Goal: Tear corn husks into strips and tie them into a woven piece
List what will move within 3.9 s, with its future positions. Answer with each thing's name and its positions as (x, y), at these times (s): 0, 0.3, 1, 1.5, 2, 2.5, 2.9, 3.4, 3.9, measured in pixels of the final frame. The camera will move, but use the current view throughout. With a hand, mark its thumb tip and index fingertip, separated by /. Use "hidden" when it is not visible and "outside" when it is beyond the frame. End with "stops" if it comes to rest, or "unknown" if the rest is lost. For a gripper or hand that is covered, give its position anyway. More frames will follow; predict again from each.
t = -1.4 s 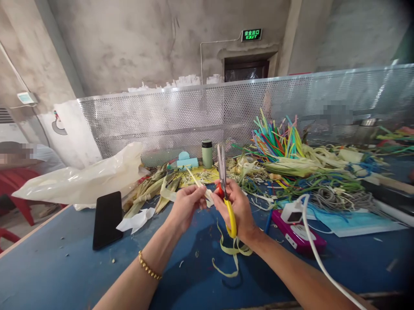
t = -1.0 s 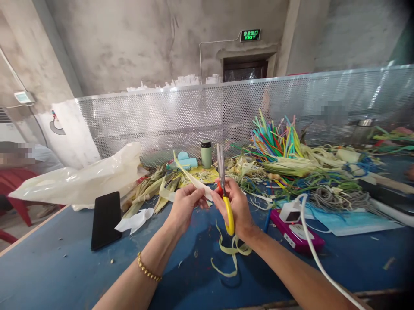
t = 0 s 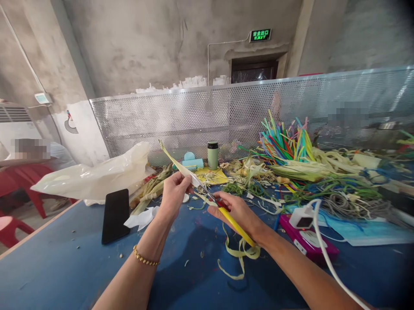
pale tapered corn husk strip: (182, 171) (182, 170) (187, 171) (184, 173) (189, 174) (195, 179) (193, 177) (196, 180) (198, 183)
left hand: (192, 177)/(192, 185) (192, 176)/(191, 184) (200, 180)/(199, 188) (190, 177)/(189, 183) (199, 181)/(197, 188) (204, 186)/(201, 194) (198, 181)/(196, 188) stops
right hand: (208, 210)/(210, 204) (207, 210)/(210, 206) (208, 207)/(213, 203) (207, 210)/(212, 205) (207, 209)/(214, 203) (209, 207)/(214, 200) (208, 208)/(214, 201) (209, 207)/(214, 196) (209, 207)/(220, 207)

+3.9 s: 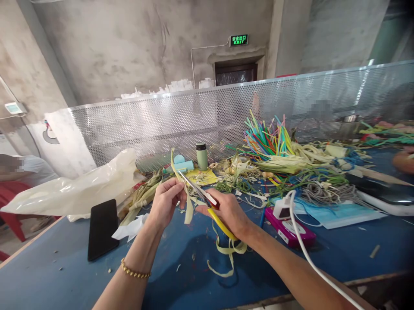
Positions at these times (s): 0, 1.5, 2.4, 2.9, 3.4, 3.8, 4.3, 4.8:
scissors with yellow and red handles: (210, 207) (236, 185) (225, 187) (237, 187) (240, 204) (246, 205) stops
pale tapered corn husk strip: (184, 185) (179, 193) (194, 182) (210, 174) (192, 195) (196, 202) (196, 195) (196, 189)
left hand: (186, 183)/(183, 193) (185, 185)/(181, 194) (195, 186)/(197, 196) (211, 178)/(212, 186) (195, 187)/(197, 193) (189, 192)/(192, 195) (202, 198)/(198, 206) (203, 199)/(200, 205)
right hand: (196, 208)/(207, 207) (223, 178)/(230, 184) (212, 181)/(219, 183) (227, 180)/(231, 183) (229, 192)/(227, 191) (198, 210)/(205, 217) (200, 204)/(205, 212) (201, 201)/(206, 208)

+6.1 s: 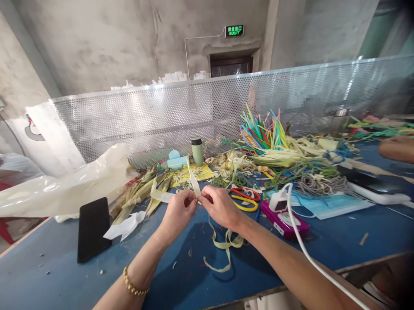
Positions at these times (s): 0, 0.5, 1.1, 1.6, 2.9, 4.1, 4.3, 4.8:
pale tapered corn husk strip: (194, 183) (194, 188) (196, 192) (192, 226) (191, 193) (197, 192) stops
left hand: (195, 201)/(195, 207) (193, 205)/(194, 209) (187, 200)/(190, 203) (170, 190)/(173, 191) (197, 193)/(193, 203) stops
right hand: (201, 196)/(206, 202) (202, 201)/(207, 205) (199, 206)/(208, 211) (205, 240)/(213, 241) (195, 200)/(199, 208) (201, 201)/(201, 206) stops

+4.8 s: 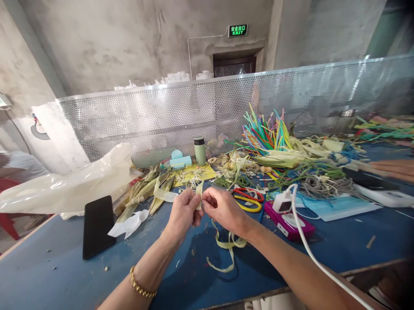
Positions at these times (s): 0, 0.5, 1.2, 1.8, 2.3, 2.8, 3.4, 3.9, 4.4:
pale tapered corn husk strip: (199, 191) (201, 195) (194, 188) (154, 163) (211, 191) (216, 194) (203, 195) (196, 198) (188, 189)
knotted bunch of curly husk strips: (228, 245) (228, 245) (228, 245) (228, 245) (228, 245) (228, 245) (228, 245) (228, 228) (201, 185)
left hand: (203, 195)/(198, 204) (207, 196)/(199, 207) (194, 190)/(195, 192) (158, 177)/(157, 174) (210, 203)/(212, 202) (207, 207)/(212, 208) (202, 209)/(200, 212) (201, 203)/(197, 206) (197, 193)/(194, 196)
right hand: (204, 202)/(205, 205) (211, 198)/(210, 199) (229, 183)/(228, 183) (233, 173)/(235, 174) (214, 176)/(219, 184) (225, 172)/(232, 177) (235, 164)/(246, 179) (243, 226)/(248, 230) (197, 188)/(200, 190)

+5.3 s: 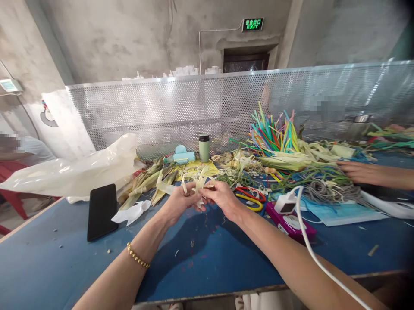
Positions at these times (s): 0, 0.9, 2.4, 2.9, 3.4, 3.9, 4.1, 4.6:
knotted bunch of curly husk strips: (200, 183) (204, 190) (206, 186) (195, 203) (202, 201) (200, 197) (205, 211) (207, 209)
left hand: (205, 195)/(208, 190) (208, 205)/(206, 205) (205, 203)/(207, 205) (200, 200)/(201, 200) (203, 185)/(204, 185) (199, 182)/(203, 189) (207, 189)/(210, 201) (209, 190)/(209, 198)
right hand: (197, 189)/(204, 194) (216, 169)/(219, 178) (217, 169)/(221, 174) (201, 202)/(188, 196) (197, 187)/(203, 201) (203, 182)/(205, 189) (203, 184)/(202, 190) (206, 184)/(205, 188)

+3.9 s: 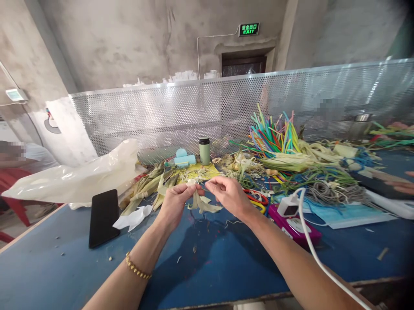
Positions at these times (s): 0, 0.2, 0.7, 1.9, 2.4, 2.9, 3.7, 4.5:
knotted bunch of curly husk strips: (201, 201) (206, 216) (207, 213) (203, 213) (206, 210) (212, 206) (206, 220) (208, 213)
left hand: (199, 186)/(203, 193) (207, 193)/(211, 205) (209, 194)/(210, 202) (209, 199)/(206, 209) (211, 197)/(204, 204) (208, 192)/(210, 204) (210, 197)/(207, 203) (198, 194)/(202, 194)
right hand: (204, 186)/(206, 193) (203, 188)/(202, 194) (207, 188)/(205, 192) (211, 184)/(212, 188) (214, 181)/(215, 185) (214, 180)/(216, 183) (200, 192)/(201, 197) (207, 186)/(209, 192)

